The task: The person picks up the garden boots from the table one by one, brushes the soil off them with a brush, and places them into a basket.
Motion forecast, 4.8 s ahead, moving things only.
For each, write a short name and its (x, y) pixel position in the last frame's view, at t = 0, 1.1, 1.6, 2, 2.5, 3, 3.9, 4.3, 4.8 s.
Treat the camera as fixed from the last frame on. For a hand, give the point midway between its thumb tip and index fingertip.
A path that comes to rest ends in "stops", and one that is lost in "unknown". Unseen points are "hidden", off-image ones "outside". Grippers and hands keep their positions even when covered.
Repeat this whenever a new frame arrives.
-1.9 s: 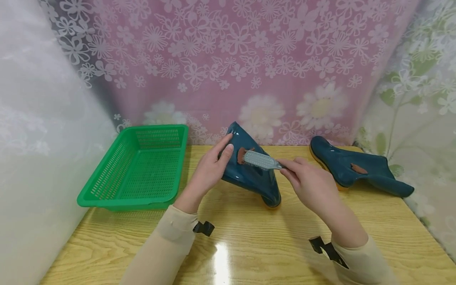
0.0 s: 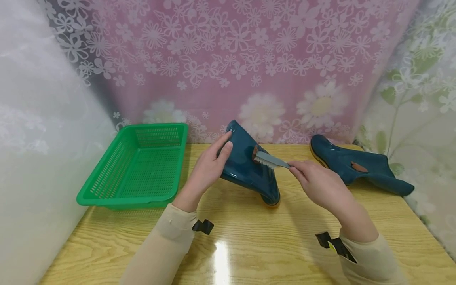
dark teal rubber boot: (249, 165) (250, 165) (249, 164) (249, 164) (247, 163) (237, 158) (242, 158) (253, 161) (260, 161)
grey-blue scrubbing brush: (277, 162) (287, 163) (281, 164) (286, 165) (291, 157) (289, 156) (288, 158) (293, 156) (310, 153)
brown soil clump: (256, 153) (267, 154) (259, 156) (265, 157) (268, 147) (265, 147) (263, 148) (268, 147) (284, 144)
left hand: (237, 137) (237, 137) (237, 137) (237, 137) (235, 135) (224, 131) (237, 139) (255, 153) (269, 171)
right hand: (292, 169) (303, 169) (296, 170) (301, 172) (307, 163) (304, 163) (304, 163) (309, 161) (324, 158)

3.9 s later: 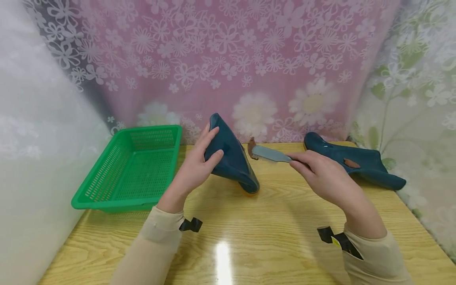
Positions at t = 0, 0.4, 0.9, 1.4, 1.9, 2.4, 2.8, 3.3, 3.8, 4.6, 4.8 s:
dark teal rubber boot: (232, 158) (242, 160) (249, 160) (253, 161) (256, 162) (255, 165) (258, 167) (258, 167) (249, 156) stops
grey-blue scrubbing brush: (277, 156) (282, 154) (298, 151) (301, 152) (303, 151) (307, 149) (310, 147) (312, 144) stops
brown soil clump: (252, 147) (256, 146) (273, 142) (275, 144) (277, 142) (280, 139) (283, 136) stops
left hand: (226, 139) (244, 152) (258, 169) (253, 167) (254, 158) (260, 149) (258, 141) (260, 125) (252, 132) (250, 121) (249, 117)
right hand: (292, 161) (298, 159) (313, 155) (316, 157) (317, 155) (322, 153) (326, 151) stops

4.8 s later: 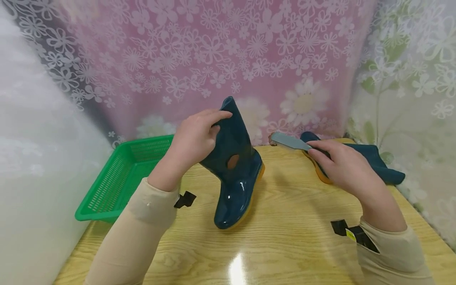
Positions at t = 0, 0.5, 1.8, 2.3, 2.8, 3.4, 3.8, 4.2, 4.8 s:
dark teal rubber boot: (234, 162) (236, 170) (230, 180) (232, 180) (232, 178) (239, 177) (246, 181) (252, 184) (237, 170)
grey-blue scrubbing brush: (296, 143) (294, 143) (286, 148) (284, 147) (284, 147) (285, 147) (283, 148) stops
brown soil clump: (271, 139) (271, 143) (265, 151) (266, 152) (267, 153) (267, 152) (266, 154) stops
brown soil clump: (232, 162) (233, 166) (221, 177) (222, 174) (224, 169) (233, 162) (242, 169) (246, 172) (230, 155)
left hand: (231, 122) (222, 135) (206, 174) (204, 174) (211, 170) (225, 159) (234, 166) (237, 161) (217, 148)
right hand: (312, 148) (308, 148) (299, 150) (298, 151) (298, 151) (299, 150) (297, 152) stops

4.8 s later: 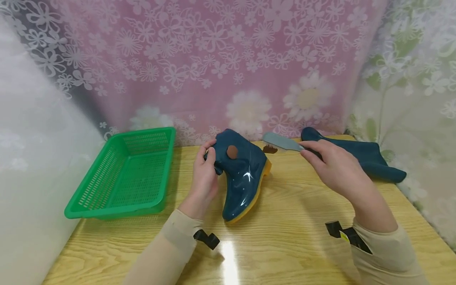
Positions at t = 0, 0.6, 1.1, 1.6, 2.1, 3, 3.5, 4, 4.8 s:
dark teal rubber boot: (240, 167) (231, 164) (232, 165) (232, 166) (232, 168) (233, 168) (232, 169) stops
grey-blue scrubbing brush: (288, 143) (267, 145) (244, 150) (245, 150) (250, 151) (244, 150) (249, 153) (260, 147) (250, 152)
brown soil clump: (269, 149) (250, 150) hidden hidden hidden hidden hidden hidden hidden
brown soil clump: (232, 151) (223, 148) (227, 154) (229, 155) (233, 155) (231, 156) (233, 157) (240, 152) (231, 155)
left hand: (219, 144) (208, 139) (214, 141) stops
right hand: (303, 148) (281, 149) (258, 153) (259, 155) (265, 154) (258, 155) (263, 158) (273, 152) (265, 157)

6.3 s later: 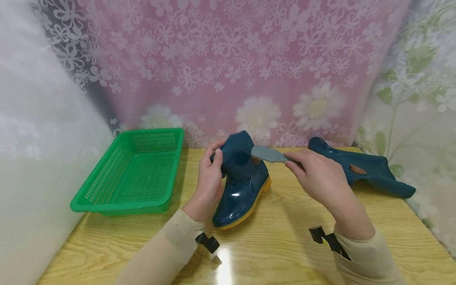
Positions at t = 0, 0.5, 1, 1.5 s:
dark teal rubber boot: (240, 174) (241, 174) (239, 166) (223, 150)
grey-blue scrubbing brush: (274, 156) (288, 157) (295, 157) (296, 154)
brown soil clump: (256, 160) (267, 158) (274, 158) (276, 156)
left hand: (227, 145) (227, 145) (221, 136) (205, 117)
right hand: (287, 161) (302, 165) (310, 164) (312, 163)

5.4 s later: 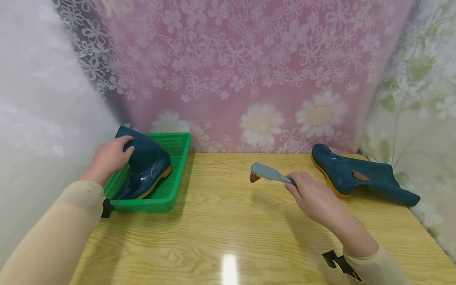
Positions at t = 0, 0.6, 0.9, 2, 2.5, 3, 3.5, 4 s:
dark teal rubber boot: (143, 163) (141, 155) (134, 153) stops
grey-blue scrubbing brush: (273, 174) (283, 176) (287, 177) (320, 184) (342, 187) (362, 188) (379, 193) (386, 200)
brown soil clump: (254, 177) (264, 179) (268, 180) (299, 186) (317, 185) (332, 183) (348, 189) (355, 196)
left hand: (139, 143) (136, 141) (134, 145) (209, 140) (236, 143) (260, 147) (286, 155) (313, 161)
right hand: (289, 185) (299, 186) (303, 188) (336, 193) (358, 196) (377, 196) (399, 202) (406, 207)

